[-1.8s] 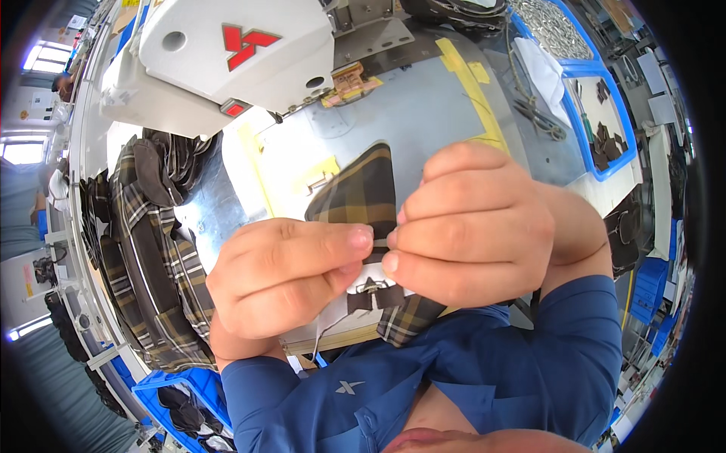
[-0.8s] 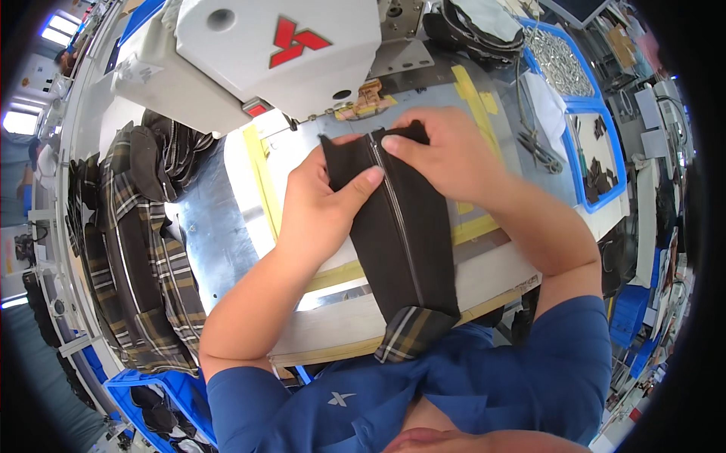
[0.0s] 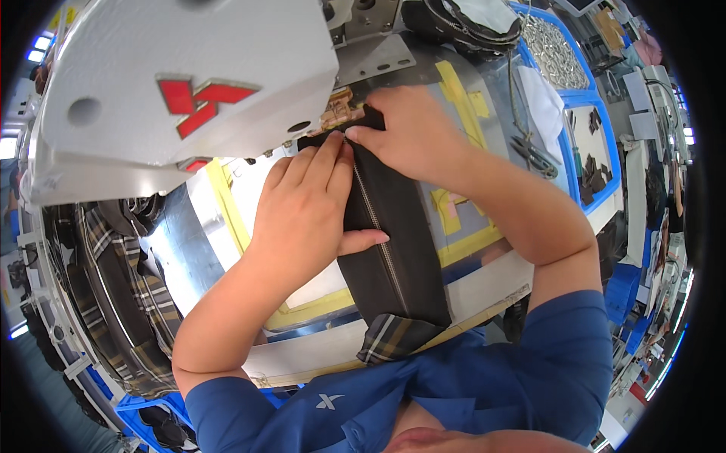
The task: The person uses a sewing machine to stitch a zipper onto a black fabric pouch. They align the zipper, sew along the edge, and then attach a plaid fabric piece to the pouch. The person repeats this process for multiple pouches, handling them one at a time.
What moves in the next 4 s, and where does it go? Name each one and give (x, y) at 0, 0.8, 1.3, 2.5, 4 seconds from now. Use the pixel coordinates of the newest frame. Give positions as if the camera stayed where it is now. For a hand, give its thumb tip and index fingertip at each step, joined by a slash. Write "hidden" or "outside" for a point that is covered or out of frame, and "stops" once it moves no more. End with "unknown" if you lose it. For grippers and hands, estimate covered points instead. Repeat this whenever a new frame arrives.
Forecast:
small dark leather tab: hidden hidden hidden (595, 126) (356, 162)
left hand: (374, 237)/(344, 153) (372, 239)/(346, 152) (385, 278)/(361, 208) (370, 222)/(361, 169) (385, 233)/(372, 190)
right hand: (362, 127)/(375, 113) (366, 202)/(362, 160) (369, 202)/(365, 160) (588, 133)/(594, 140) (372, 160)/(360, 152)

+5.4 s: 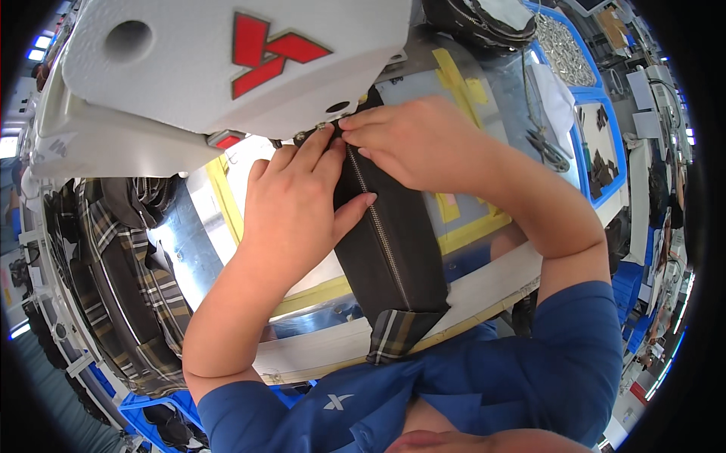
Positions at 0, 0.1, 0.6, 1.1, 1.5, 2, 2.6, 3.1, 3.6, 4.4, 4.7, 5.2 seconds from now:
black zipper panel with plaid ends: (381, 236) (380, 235) (374, 238) (377, 237) (373, 233) (389, 214) (408, 226) (410, 231) (410, 230) (407, 223) (406, 219) (376, 232)
small dark leather tab: (339, 130) (338, 130) (330, 136) (333, 136) (330, 136) hidden hidden (374, 140) (367, 140) (372, 128) (371, 126) hidden
silver metal D-ring: hidden hidden hidden hidden hidden hidden (548, 39) (379, 143) (374, 136) hidden hidden hidden
left hand: (358, 200)/(333, 151) (357, 199)/(334, 150) (351, 199)/(331, 152) (354, 200)/(333, 152) (352, 204)/(329, 150) (376, 209)/(356, 147) (392, 207)/(378, 158) (393, 211)/(378, 155) (393, 215)/(375, 147) (391, 213)/(369, 144) (391, 208)/(371, 143) (351, 194)/(326, 145)
right hand: (371, 148)/(361, 139) (371, 151)/(361, 141) (364, 157)/(353, 145) (369, 163)/(351, 142) (368, 163)/(348, 145) (437, 89)/(433, 78) (547, 43)/(549, 37) (396, 133)/(384, 127) (388, 135)/(384, 128) (402, 144)/(381, 127) (390, 141)/(382, 125) (352, 134)/(345, 125)

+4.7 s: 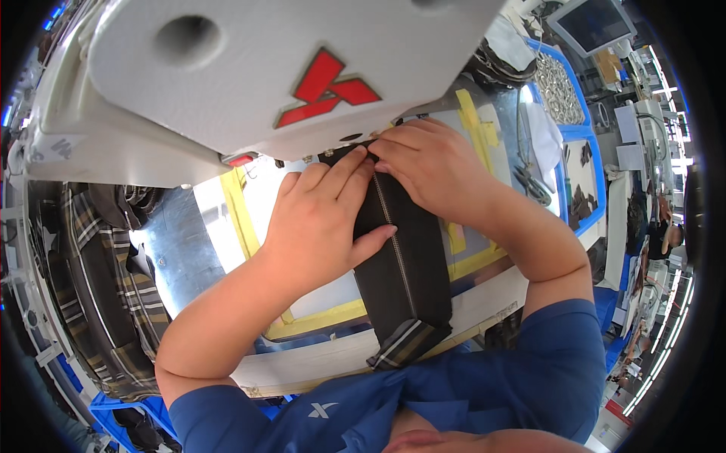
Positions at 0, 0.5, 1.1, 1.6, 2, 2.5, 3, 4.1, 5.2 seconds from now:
black zipper panel with plaid ends: (396, 243) (365, 254) (373, 248) (365, 248) (365, 253) (367, 258) (367, 257) (368, 251) (395, 317)
small black pouch with gray lining: (105, 204) (105, 204) (105, 204) (105, 204) (105, 204) (105, 204) (105, 204) (105, 204) (380, 255)
left hand: (381, 232)/(368, 167) (343, 215)/(324, 164) (353, 219)/(334, 163) (356, 223)/(333, 156) (362, 234)/(328, 154) (364, 254)/(322, 156) (356, 240)/(323, 148) (304, 202)/(260, 148) (347, 237)/(315, 182)
right hand: (387, 167)/(381, 151) (350, 156)/(344, 146) (367, 165)/(357, 152) (360, 178)/(353, 151) (351, 195)/(348, 153) (346, 218)/(348, 151) (342, 214)/(349, 145) (343, 207)/(349, 141) (367, 232)/(342, 185)

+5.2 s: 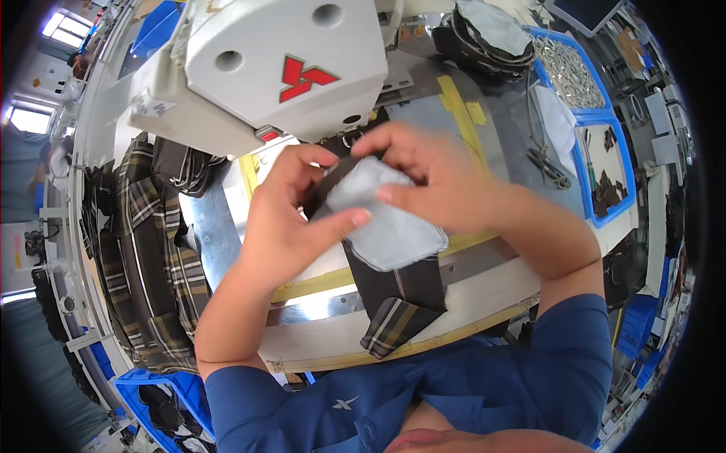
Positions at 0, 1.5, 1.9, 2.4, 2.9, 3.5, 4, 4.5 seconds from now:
small black pouch with gray lining: (380, 213) (372, 234) (373, 236) (376, 240) (367, 205) (356, 185) (342, 189) (350, 184)
left hand: (361, 207)/(334, 163) (345, 201)/(342, 195) (348, 202)/(346, 198) (345, 200)/(342, 195) (325, 161)/(312, 167) (316, 149)/(312, 130) (310, 144)/(305, 130) (313, 143)/(307, 127)
right hand: (376, 200)/(356, 164) (373, 198)/(370, 183) (371, 197)/(372, 192) (370, 196)/(369, 187) (365, 143)/(372, 143) (365, 130)/(374, 127) (357, 132)/(366, 129) (360, 127)/(372, 124)

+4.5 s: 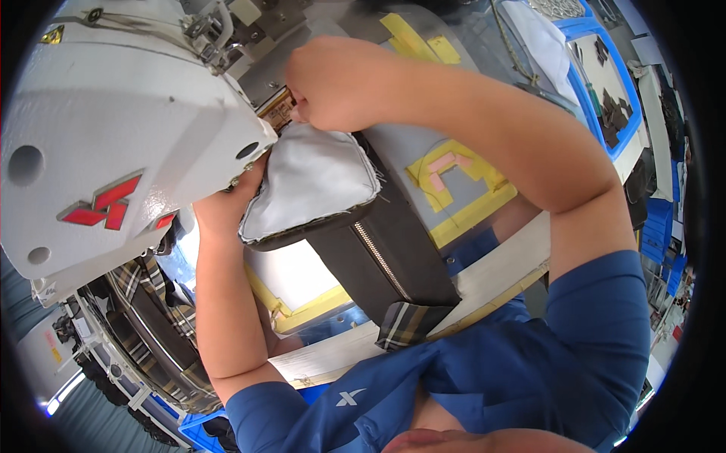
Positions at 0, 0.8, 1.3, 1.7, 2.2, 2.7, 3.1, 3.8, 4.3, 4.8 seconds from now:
black zipper panel with plaid ends: (369, 243) (369, 243) (369, 243) (369, 243) (367, 241) (361, 252) (358, 250) (366, 268) (376, 254) (376, 253)
small black pouch with gray lining: (312, 185) (325, 168) (329, 159) (338, 174) (338, 174) (329, 178) (326, 179) (325, 184) (332, 168) (330, 166)
left hand: (257, 150)/(244, 136) (270, 152)/(251, 135) (262, 168)/(253, 152) (292, 254)/(259, 218) (327, 240)/(325, 174) (336, 243)/(322, 183) (335, 246)/(320, 186) (341, 254)/(319, 192) (343, 243)/(327, 176) (346, 235)/(329, 176)
right hand: (301, 115)/(315, 104) (310, 110)/(327, 101) (311, 104)/(321, 95) (313, 105)/(326, 96) (315, 102)/(326, 91) (304, 105)/(311, 94) (317, 105)/(328, 96) (316, 120)/(327, 116) (321, 105)/(337, 97) (325, 104)/(337, 95)

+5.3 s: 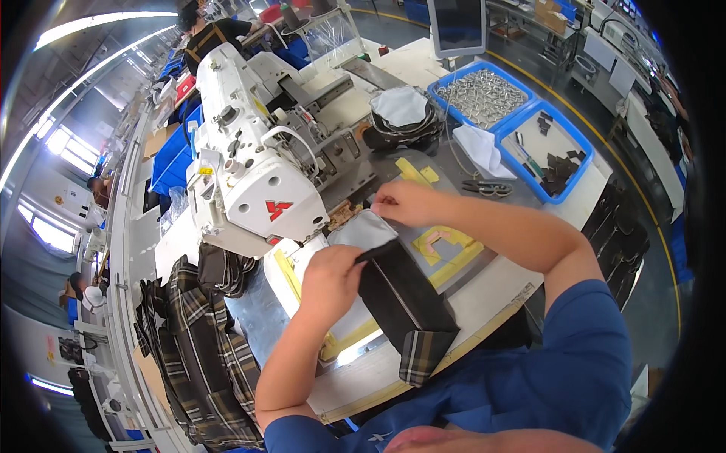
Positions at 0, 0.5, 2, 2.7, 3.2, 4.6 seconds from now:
black zipper panel with plaid ends: (391, 289) (357, 350) (352, 295) (363, 293) (377, 301) (374, 304)
small black pouch with gray lining: (363, 234) (268, 348) (406, 370) (393, 348) (405, 346) (405, 346)
silver metal D-ring: hidden (303, 348) (385, 343) (378, 325) (388, 325) (386, 325)
left hand: (360, 264)/(354, 252) (201, 325)/(181, 319) (336, 258)/(331, 245) (364, 287)/(356, 270) (371, 298)/(363, 282) (359, 316)/(371, 320)
right hand: (373, 216)/(382, 207) (412, 351)/(411, 340) (339, 243)/(331, 236) (376, 298)/(344, 271) (364, 283)/(359, 263) (358, 296)/(344, 272)

